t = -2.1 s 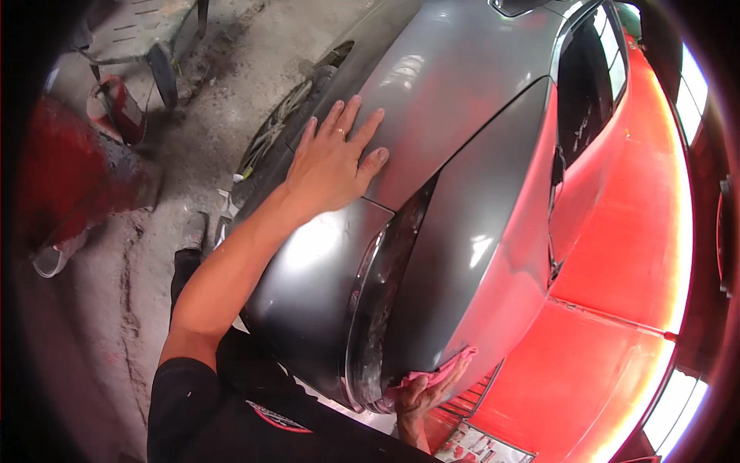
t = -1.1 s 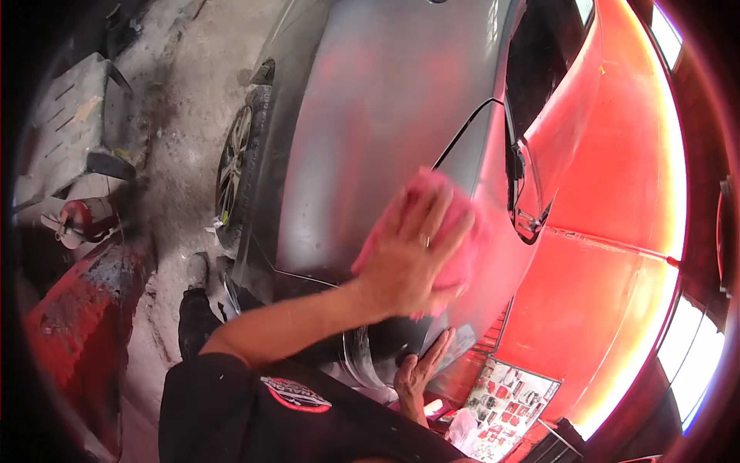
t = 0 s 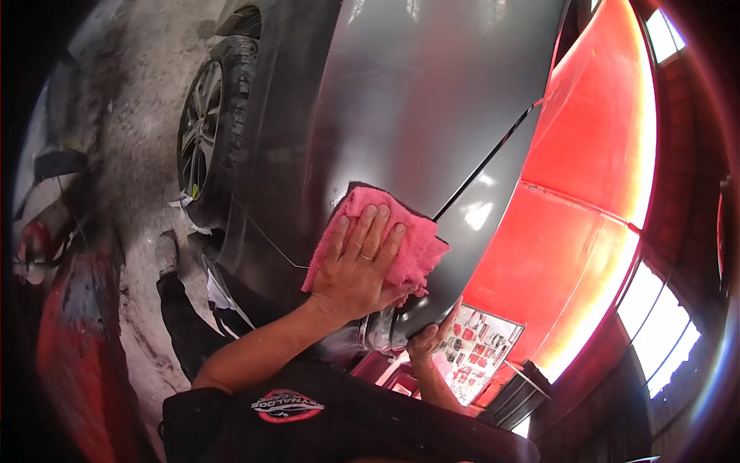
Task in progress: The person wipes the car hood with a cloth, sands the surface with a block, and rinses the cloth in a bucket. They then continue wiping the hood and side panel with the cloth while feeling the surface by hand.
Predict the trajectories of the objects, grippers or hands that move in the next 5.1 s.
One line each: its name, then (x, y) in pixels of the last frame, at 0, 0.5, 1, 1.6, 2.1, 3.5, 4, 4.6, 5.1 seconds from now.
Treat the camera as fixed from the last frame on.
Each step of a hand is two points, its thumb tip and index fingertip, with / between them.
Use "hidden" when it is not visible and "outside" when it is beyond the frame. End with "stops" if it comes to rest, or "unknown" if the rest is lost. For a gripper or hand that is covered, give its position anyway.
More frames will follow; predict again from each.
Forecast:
pink cloth: (376, 245) (367, 243) (366, 241) (357, 231) (343, 243) (354, 266) (359, 270) (370, 332) (359, 346)
left hand: (413, 282)/(395, 222) (382, 257)/(385, 217) (370, 250)/(382, 216) (383, 263)/(410, 252) (372, 290)/(392, 269) (395, 300)/(397, 252) (385, 263)/(396, 238) (390, 334)/(400, 327) (363, 354)/(381, 349)
right hand: (435, 323)/(459, 296) (434, 323)/(463, 298) (434, 321)/(460, 297) (433, 318)/(458, 295) (433, 317)/(458, 294) (432, 315)/(458, 295) (431, 315)/(458, 296) (446, 294)/(461, 277) (447, 294)/(461, 275)

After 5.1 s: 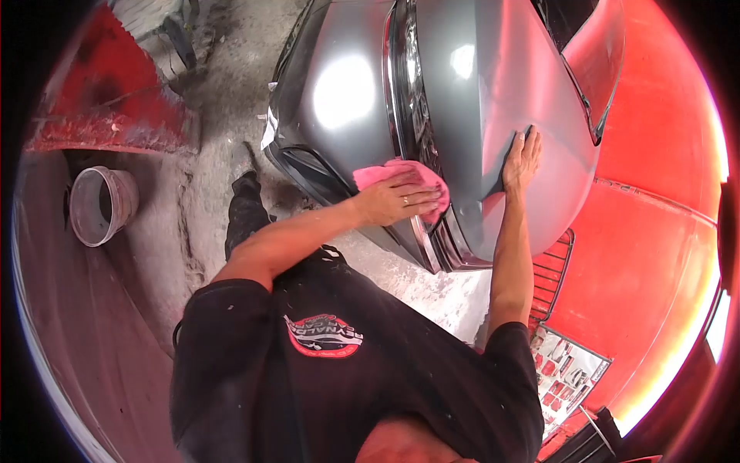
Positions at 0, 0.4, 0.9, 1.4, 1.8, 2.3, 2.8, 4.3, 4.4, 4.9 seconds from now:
pink cloth: (405, 189) (384, 148) (364, 157) (461, 119) (460, 103) outside (335, 88) outside outside outside
left hand: (410, 209)/(434, 202) (408, 148)/(400, 106) (410, 170)/(436, 136) (481, 135)/(485, 107) (490, 113)/(485, 58) outside (336, 109)/(363, 84) outside outside outside

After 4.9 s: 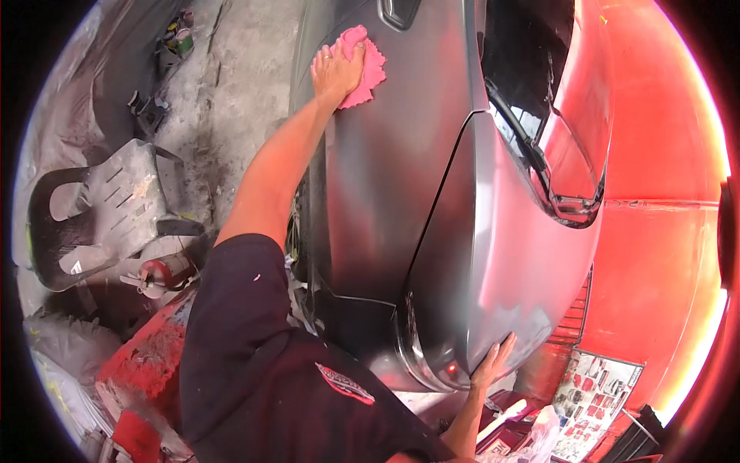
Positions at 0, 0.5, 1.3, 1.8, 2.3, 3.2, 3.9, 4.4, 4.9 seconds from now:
pink cloth: (355, 69) (366, 235) (374, 267) (379, 287) (379, 283) (367, 279) stops
left hand: (365, 47)/(337, 37) (393, 230)/(368, 182) unknown

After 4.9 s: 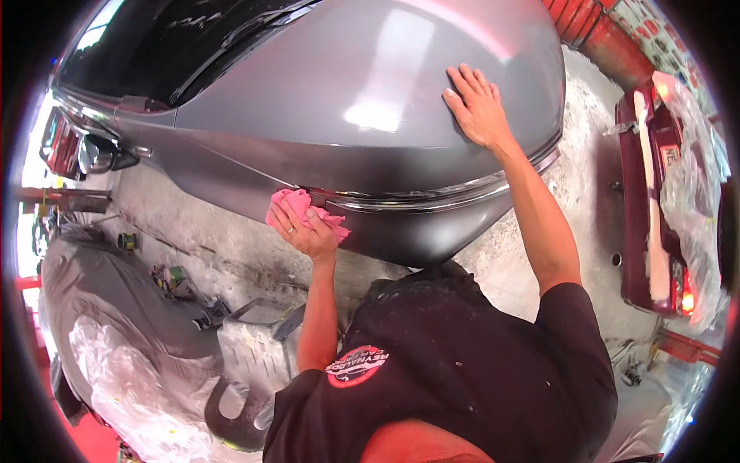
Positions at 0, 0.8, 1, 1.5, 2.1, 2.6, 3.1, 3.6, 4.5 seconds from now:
pink cloth: (303, 215) (305, 218) (305, 218) (300, 207) (314, 208) (308, 215) (315, 210) (318, 207) (311, 213)
left hand: (311, 206)/(282, 195) (299, 204)/(283, 193) (303, 205)/(286, 198) (320, 202)/(291, 207) (335, 202)/(304, 206) (329, 206)/(303, 221) (333, 203)/(304, 207) (335, 202)/(305, 199) (330, 207)/(305, 211)
right hand: (447, 92)/(453, 67) (488, 111)/(496, 86) (524, 120)/(530, 101) stops

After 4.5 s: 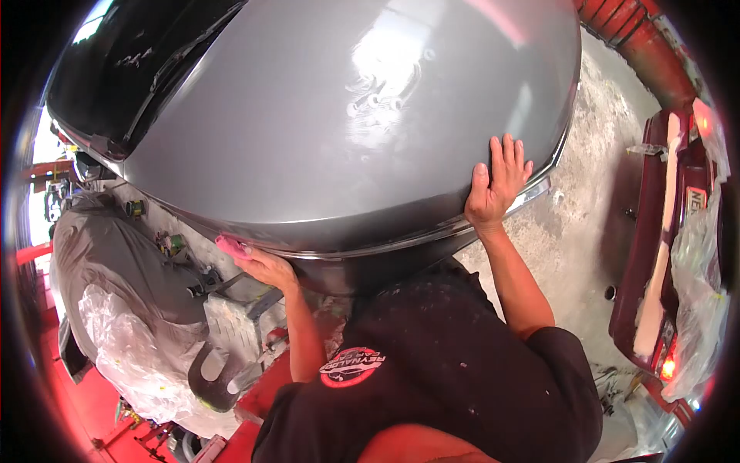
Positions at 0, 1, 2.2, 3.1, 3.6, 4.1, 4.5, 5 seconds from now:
pink cloth: (234, 248) (233, 248) (235, 245) (285, 263) (308, 273) stops
left hand: (247, 245)/(233, 242) (247, 243)/(226, 238) (250, 243)/(233, 244) (298, 251)/(271, 255) (322, 266)/(297, 269) (322, 266)/(296, 270) (322, 263)/(302, 270) (323, 263)/(305, 269)
right hand: (477, 163)/(494, 137) (472, 161)/(498, 135) (490, 152)/(518, 123) (549, 87)/(563, 63) (543, 91)/(554, 65) stops

